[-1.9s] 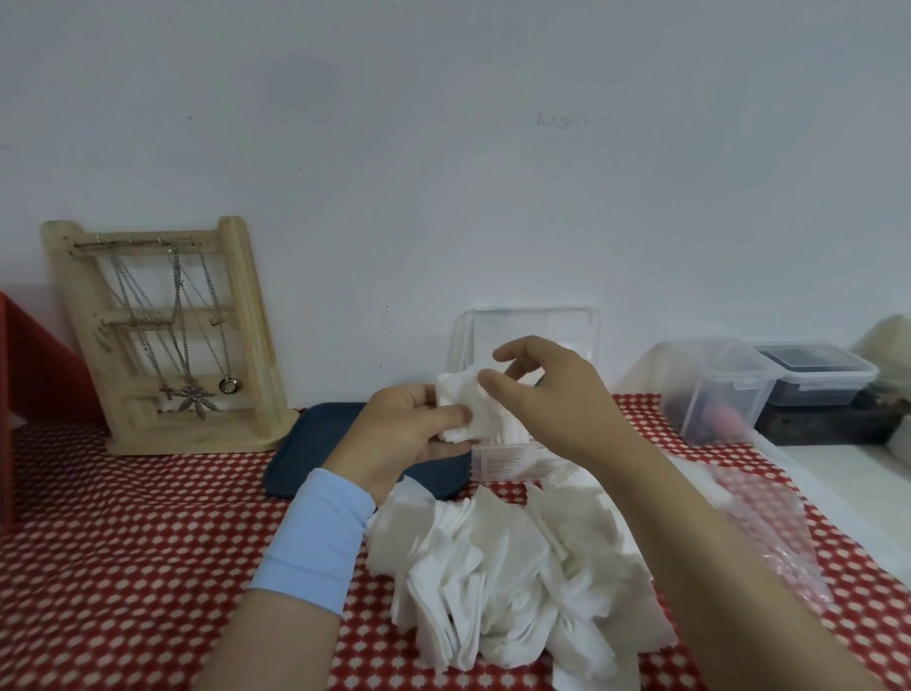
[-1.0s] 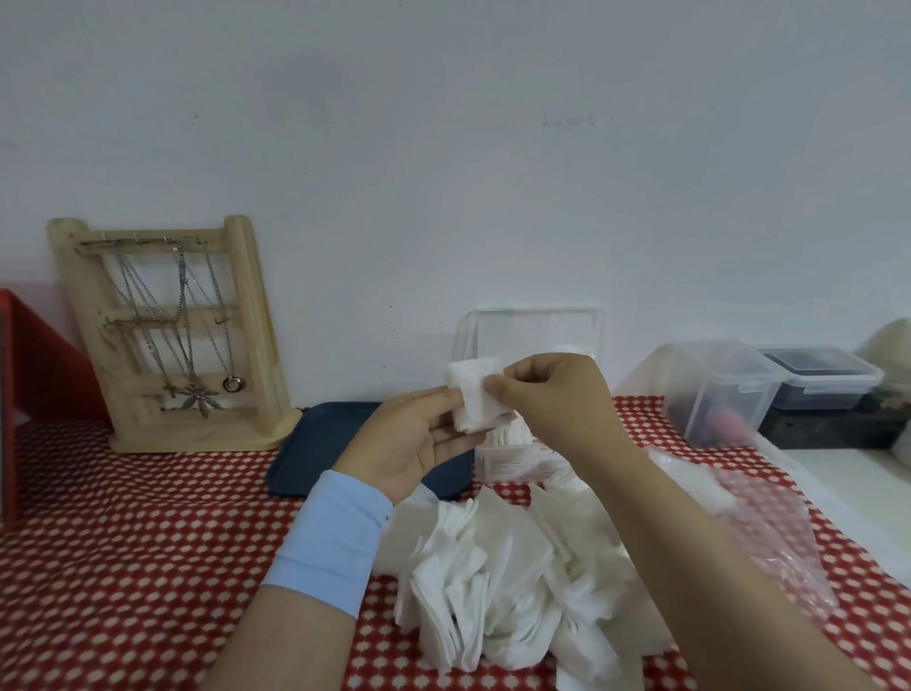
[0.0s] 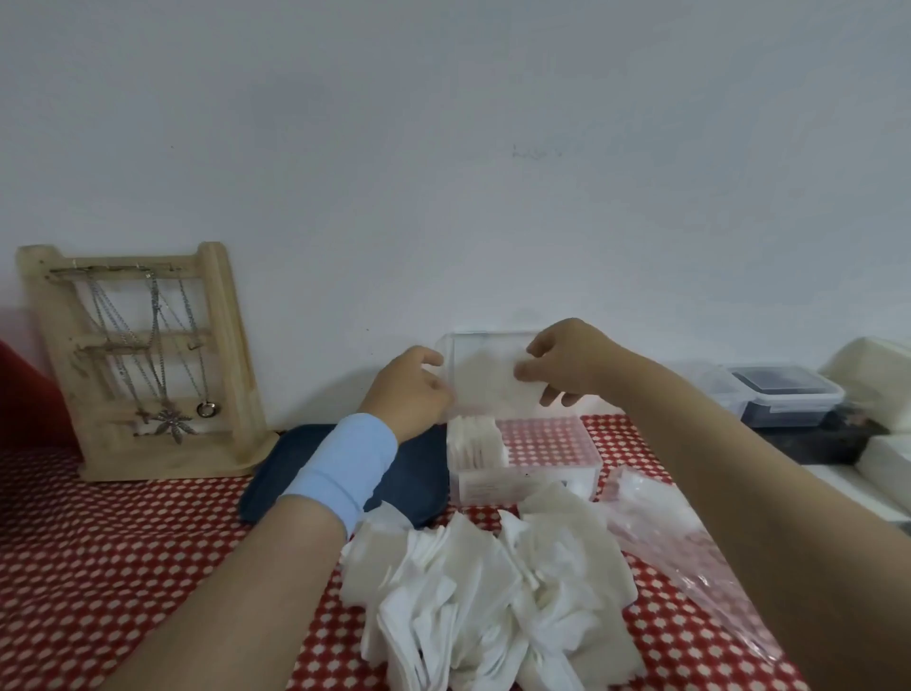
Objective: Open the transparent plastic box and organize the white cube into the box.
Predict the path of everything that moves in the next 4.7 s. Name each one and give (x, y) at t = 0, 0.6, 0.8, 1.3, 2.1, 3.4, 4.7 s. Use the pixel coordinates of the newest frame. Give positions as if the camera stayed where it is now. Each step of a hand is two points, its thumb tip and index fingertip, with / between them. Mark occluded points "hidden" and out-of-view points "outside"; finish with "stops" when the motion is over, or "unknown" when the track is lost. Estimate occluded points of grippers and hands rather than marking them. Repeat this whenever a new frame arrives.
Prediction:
stack of white cotton pads: (477, 440) (501, 446) (494, 438) (495, 444) hidden hidden hidden
stack of white cotton pads: hidden hidden hidden hidden (529, 459) (401, 392) (369, 431)
left hand: (449, 388)/(444, 360) (472, 440)/(489, 406) (456, 435)/(477, 403) (475, 423)/(492, 412) (501, 436)/(504, 421) (389, 395)/(391, 392) (362, 434)/(366, 421)
right hand: (520, 371)/(527, 373) (506, 426)/(520, 428) (516, 413)/(513, 431) (518, 436)/(505, 451) (533, 435)/(534, 437) (489, 384)/(482, 395) (445, 523)/(454, 511)

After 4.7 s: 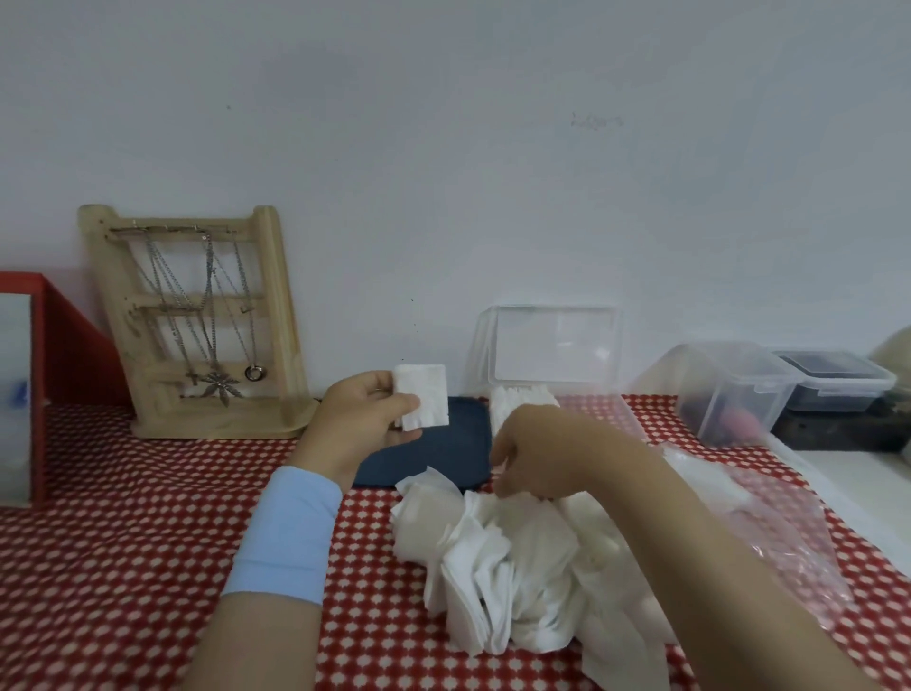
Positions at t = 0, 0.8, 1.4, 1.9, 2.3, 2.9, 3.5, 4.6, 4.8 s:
stack of white cotton pads: (421, 396) (480, 408) (505, 397) (461, 410) (371, 397) (374, 396) (427, 395) (523, 405) (544, 410)
left hand: (415, 399)/(418, 387) (464, 397)/(473, 395) (482, 380)/(500, 387) (456, 416)/(459, 396) (366, 405)/(360, 384) (371, 396)/(367, 385) (423, 391)/(428, 386) (515, 411)/(496, 374) (511, 354)/(506, 333)
right hand: (497, 487)/(502, 478) (515, 396)/(506, 396) (515, 382)/(522, 385) (489, 384)/(480, 388) (433, 464)/(441, 454) (441, 467)/(452, 454) (481, 372)/(478, 379) (519, 393)/(517, 395) (570, 354)/(579, 350)

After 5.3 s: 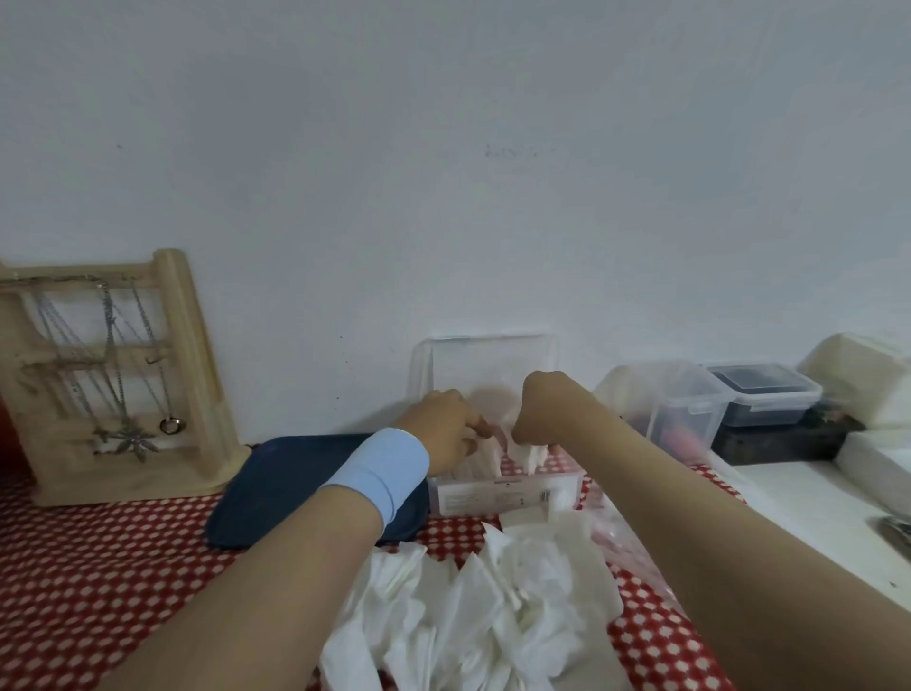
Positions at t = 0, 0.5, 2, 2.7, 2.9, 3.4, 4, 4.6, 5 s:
stack of white cotton pads: (525, 453) (501, 441) hidden hidden hidden hidden hidden hidden hidden
stack of white cotton pads: hidden hidden hidden (445, 479) (442, 495) (434, 477) (427, 455) (429, 461) (370, 440)
left hand: (474, 438)/(489, 429) (497, 457)/(481, 409) (485, 614)/(475, 532) (444, 498)/(448, 467) (435, 552)/(445, 512) (413, 457)/(425, 462) (409, 435)/(418, 437) (410, 438)/(417, 436) (345, 425)/(355, 420)
right hand: (528, 426)/(536, 417) (515, 421)/(513, 437) (496, 544)/(489, 531) (459, 455)/(455, 468) (462, 459)/(458, 477) (447, 480)/(443, 480) (446, 459)/(429, 449) (445, 435)/(429, 445) (464, 419)/(446, 426)

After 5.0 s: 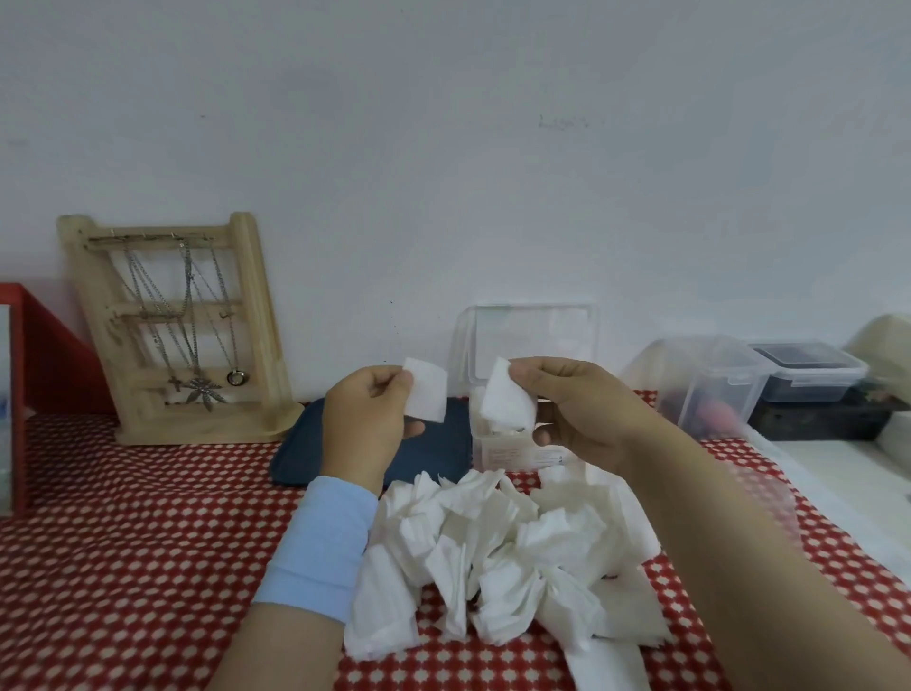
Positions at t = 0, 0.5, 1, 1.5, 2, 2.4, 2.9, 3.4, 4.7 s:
stack of white cotton pads: (424, 390) (488, 412) (482, 406) (479, 402) (471, 397) (474, 399) (442, 399) (480, 397) (484, 400)
left hand: (402, 375)/(410, 371) (468, 395)/(481, 401) (457, 388)/(469, 388) (458, 386)/(475, 394) (492, 380)/(481, 387) (474, 374)/(481, 397) (434, 395)/(444, 393) (463, 386)/(487, 393) (465, 390)/(480, 399)
right hand: (514, 372)/(495, 380) (497, 383)/(503, 378) (507, 395)/(496, 403) (500, 384)/(488, 393) (491, 384)/(478, 396) (499, 383)/(486, 399) (518, 376)/(526, 381) (493, 398)/(505, 408) (506, 380)/(510, 395)

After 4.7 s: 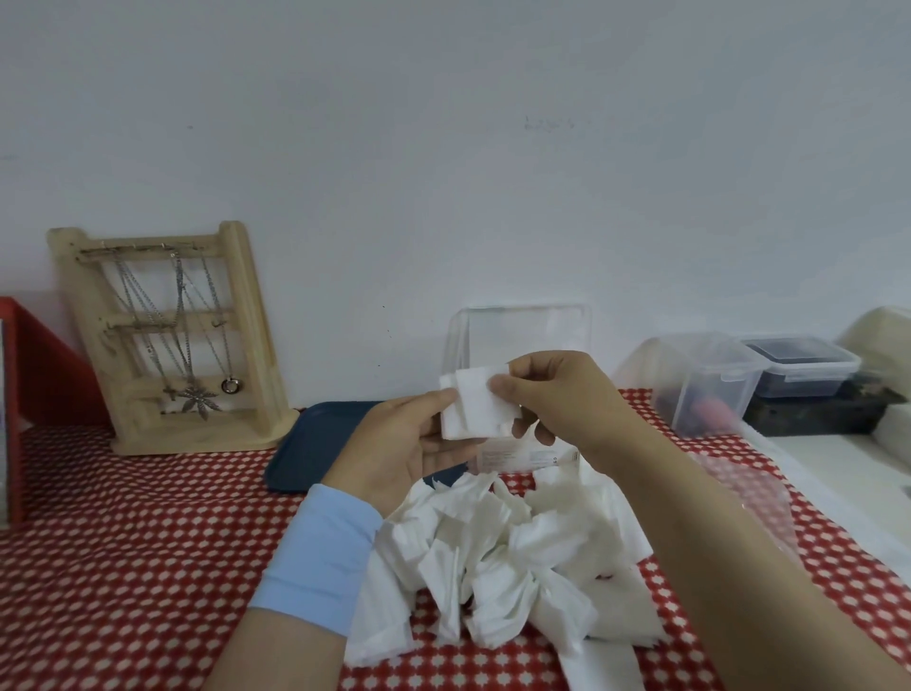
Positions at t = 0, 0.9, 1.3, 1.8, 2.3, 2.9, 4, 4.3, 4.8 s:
stack of white cotton pads: (475, 403) (456, 406) (419, 401) (468, 402) (479, 409) (434, 409) (468, 411) (476, 413) (471, 404)
left hand: (455, 393)/(472, 402) (450, 416)/(457, 401) (405, 394)/(413, 397) (446, 391)/(467, 397) (456, 375)/(481, 395) (426, 395)/(431, 399) (451, 398)/(461, 405) (457, 387)/(475, 402) (448, 393)/(460, 400)
right hand: (496, 382)/(500, 397) (479, 399)/(479, 374) (467, 507)/(465, 498) (471, 394)/(481, 403) (471, 406)/(495, 393) (501, 463)/(498, 468) (489, 399)/(493, 406) (480, 408)/(493, 410) (493, 391)/(498, 400)

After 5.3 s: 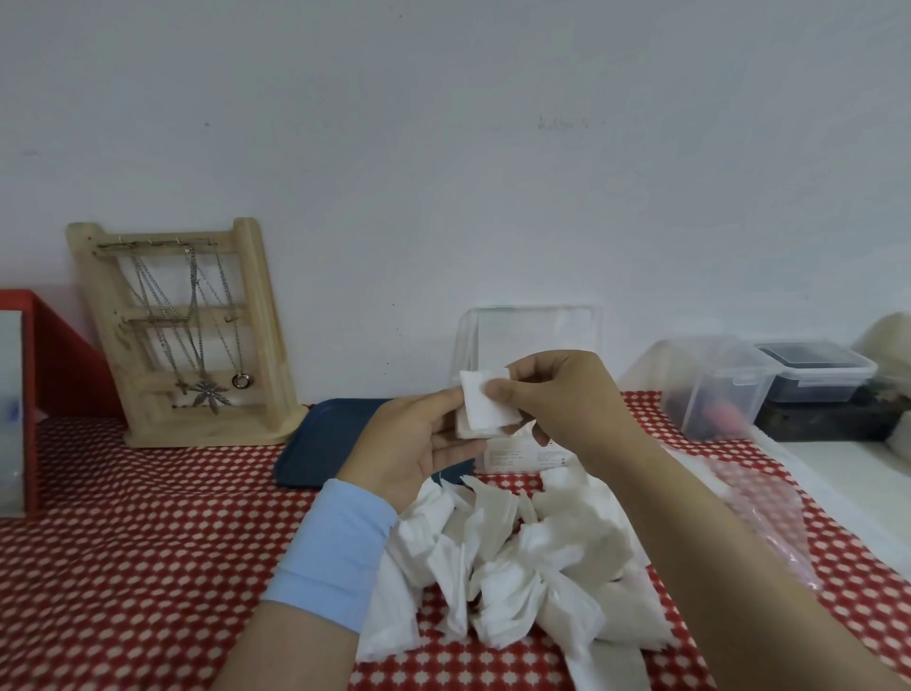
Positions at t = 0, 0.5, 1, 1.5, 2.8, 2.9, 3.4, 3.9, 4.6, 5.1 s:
stack of white cotton pads: (485, 405) (452, 406) (447, 406) (488, 428) (468, 414) (468, 410) (473, 398) (483, 395) (475, 397) (483, 404)
left hand: (470, 389)/(490, 396) (451, 417)/(451, 399) (439, 397)/(447, 401) (484, 414)/(496, 420) (448, 410)/(459, 402) (460, 397)/(475, 395) (447, 386)/(459, 392) (453, 360)/(476, 382) (459, 381)/(469, 388) (464, 377)/(484, 385)
right hand: (491, 386)/(498, 393) (477, 399)/(512, 428) (499, 443)/(502, 443) (497, 413)/(494, 401) (498, 415)/(505, 424) (496, 411)/(500, 419) (505, 386)/(506, 397) (502, 387)/(506, 398) (488, 374)/(496, 390) (495, 378)/(499, 383)

